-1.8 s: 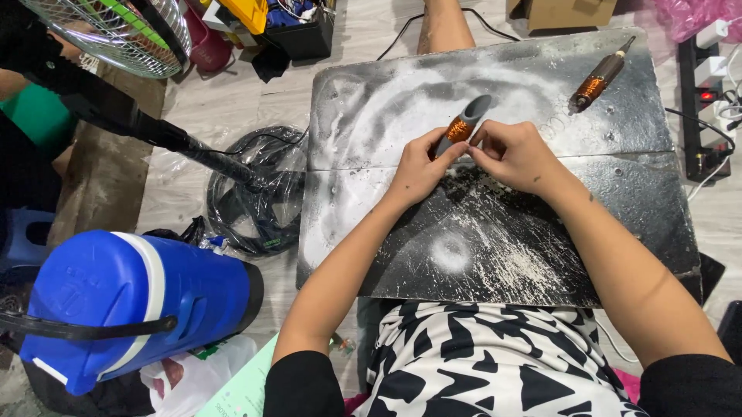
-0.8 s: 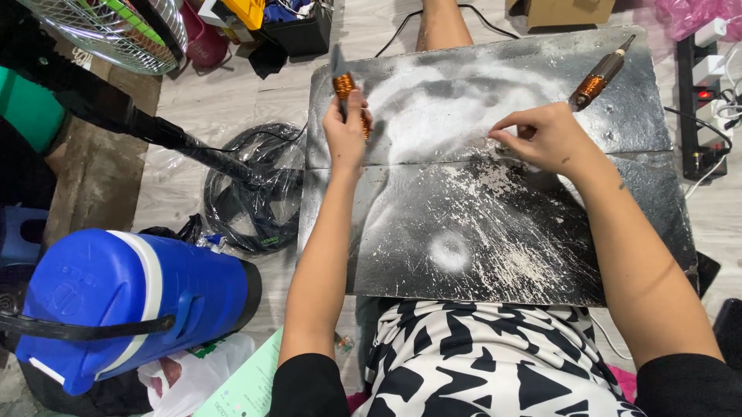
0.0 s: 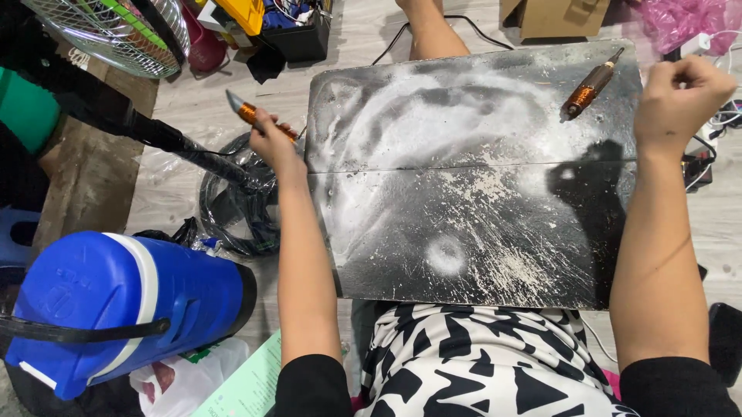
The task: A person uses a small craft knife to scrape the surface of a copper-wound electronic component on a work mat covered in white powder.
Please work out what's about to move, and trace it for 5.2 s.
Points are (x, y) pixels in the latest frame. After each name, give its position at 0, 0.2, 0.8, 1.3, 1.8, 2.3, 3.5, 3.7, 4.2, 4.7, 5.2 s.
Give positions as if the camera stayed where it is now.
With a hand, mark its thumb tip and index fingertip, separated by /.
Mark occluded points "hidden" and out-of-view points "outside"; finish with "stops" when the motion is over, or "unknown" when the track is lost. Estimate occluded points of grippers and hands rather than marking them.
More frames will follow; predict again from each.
gray tube wound with copper coils: (260, 119) (248, 129) (334, 102) (425, 127) (443, 152) (459, 212) (447, 178) (432, 157) (447, 203) (422, 144) (447, 204)
left hand: (258, 111)/(273, 115) (243, 120)/(261, 126) (342, 102)/(346, 104) (438, 139)/(436, 143) (438, 166)/(451, 153) (451, 216)/(457, 205) (441, 180)/(442, 174) (427, 158)/(424, 149) (440, 205)/(447, 186) (416, 150)/(413, 137) (447, 202)/(443, 183)
right hand: (668, 65)/(654, 87) (698, 61)/(686, 81) (607, 72)/(663, 47) (444, 160)/(451, 144) (461, 155)/(466, 162) (476, 156)/(477, 154) (464, 167)/(460, 168) (456, 181)/(452, 179) (468, 167)/(464, 164) (453, 174)/(450, 170) (462, 166)/(457, 163)

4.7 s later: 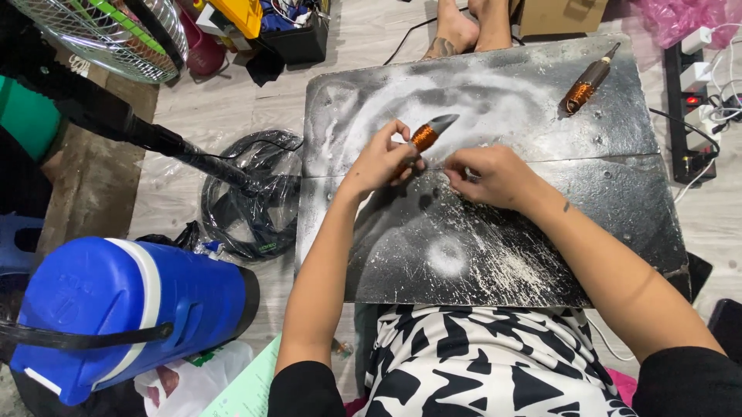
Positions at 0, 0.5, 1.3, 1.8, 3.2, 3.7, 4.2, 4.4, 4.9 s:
gray tube wound with copper coils: (419, 144) (444, 203) (445, 200) (426, 147) (431, 135) (418, 117) (419, 120) stops
left hand: (412, 149)/(409, 137) (445, 201)/(440, 182) (440, 201)/(449, 191) (422, 149)/(421, 137) (442, 137)/(430, 162) (428, 113)/(426, 139) (423, 108)/(433, 122) stops
right hand: (450, 172)/(447, 168) (459, 164)/(454, 161) (464, 163)/(455, 159) (456, 173)/(458, 171) (464, 150)/(463, 147) (479, 146)/(471, 119) (477, 134)/(470, 125) (473, 140)/(465, 129) (470, 141)/(462, 133)

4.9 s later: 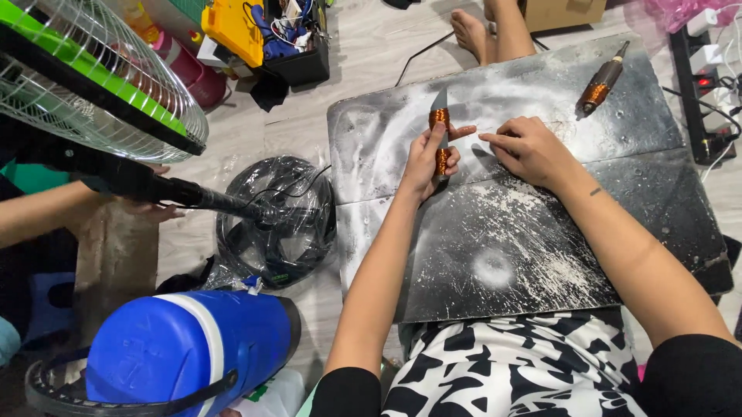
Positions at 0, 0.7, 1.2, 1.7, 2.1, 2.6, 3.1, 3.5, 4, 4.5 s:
gray tube wound with copper coils: (439, 134) (442, 138) (448, 142) (450, 145) (464, 152) (457, 150) (438, 147) (446, 149) (450, 150) (453, 150)
left hand: (441, 120)/(453, 130) (445, 124)/(456, 134) (452, 132)/(462, 144) (453, 133)/(463, 146) (469, 143)/(477, 153) (462, 139)/(470, 147) (432, 134)/(446, 142) (450, 138)/(460, 144) (458, 139)/(465, 145) (461, 140)/(466, 148)
right hand: (493, 145)/(484, 138) (488, 155)/(484, 145) (490, 159)/(487, 156) (493, 163)/(486, 154) (510, 162)/(489, 136) (515, 137)/(503, 133) (537, 118)/(523, 118) (564, 110)/(551, 117) (556, 116)/(544, 102) (567, 101)/(556, 106)

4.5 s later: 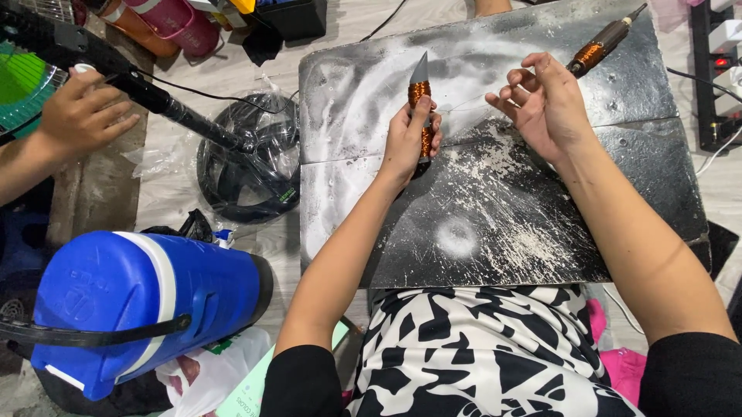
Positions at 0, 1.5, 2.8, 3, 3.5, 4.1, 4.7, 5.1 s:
gray tube wound with copper coils: (421, 111) (417, 108) (410, 105) (411, 106) (405, 102) (404, 106) (428, 125) (427, 124)
left hand: (427, 99)/(437, 111) (423, 97)/(432, 106) (413, 93)/(426, 101) (415, 95)/(427, 104) (409, 92)/(421, 99) (413, 95)/(418, 93) (447, 120)/(449, 106) (444, 118)/(446, 105)
right hand: (540, 59)/(530, 64) (531, 78)/(519, 86) (522, 93)/(538, 97) (525, 73)/(529, 93) (537, 82)/(535, 67) (549, 86)/(553, 80) (489, 114)/(486, 92) (467, 125)/(467, 122)

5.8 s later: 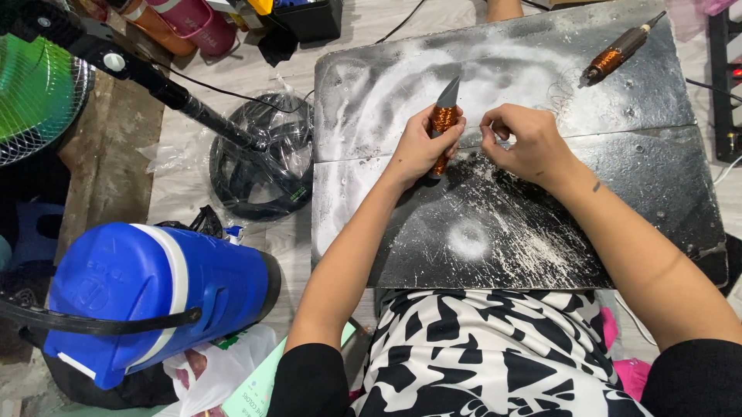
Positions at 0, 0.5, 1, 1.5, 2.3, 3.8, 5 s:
gray tube wound with copper coils: (443, 130) (452, 135) (436, 127) (443, 131) (447, 136) (461, 135) (481, 167)
left hand: (461, 127)/(463, 115) (467, 138)/(472, 124) (453, 122)/(455, 111) (463, 126)/(463, 115) (464, 134)/(467, 125) (461, 130)/(465, 109) (473, 173)/(481, 114)
right hand: (485, 125)/(484, 123) (481, 127)/(476, 124) (480, 131)/(475, 120) (476, 129)/(475, 108) (486, 131)/(477, 109) (497, 140)/(497, 140) (503, 120)/(501, 120)

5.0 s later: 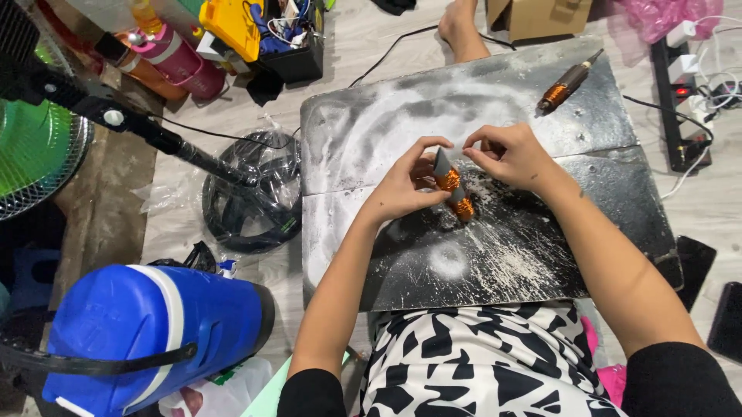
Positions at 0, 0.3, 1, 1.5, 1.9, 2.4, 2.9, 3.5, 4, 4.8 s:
gray tube wound with copper coils: (453, 191) (474, 198) (466, 169) (463, 215) (452, 210) (445, 199) (438, 154) (433, 190) (436, 212) (443, 171)
left hand: (447, 197)/(450, 145) (457, 207)/(454, 177) (437, 182)/(431, 153) (433, 222)/(433, 200) (426, 216)/(429, 194) (426, 205)/(428, 186) (421, 169)/(415, 148) (426, 163)/(440, 144) (436, 213)/(458, 184) (445, 187)/(441, 163)
right hand: (471, 148)/(469, 148) (471, 151)/(470, 146) (451, 155)/(449, 154) (458, 164)/(454, 167) (483, 176)/(470, 180) (472, 170)/(465, 173) (446, 197)/(440, 204) (461, 163)/(453, 170) (466, 185)/(455, 182) (461, 174)/(457, 167)

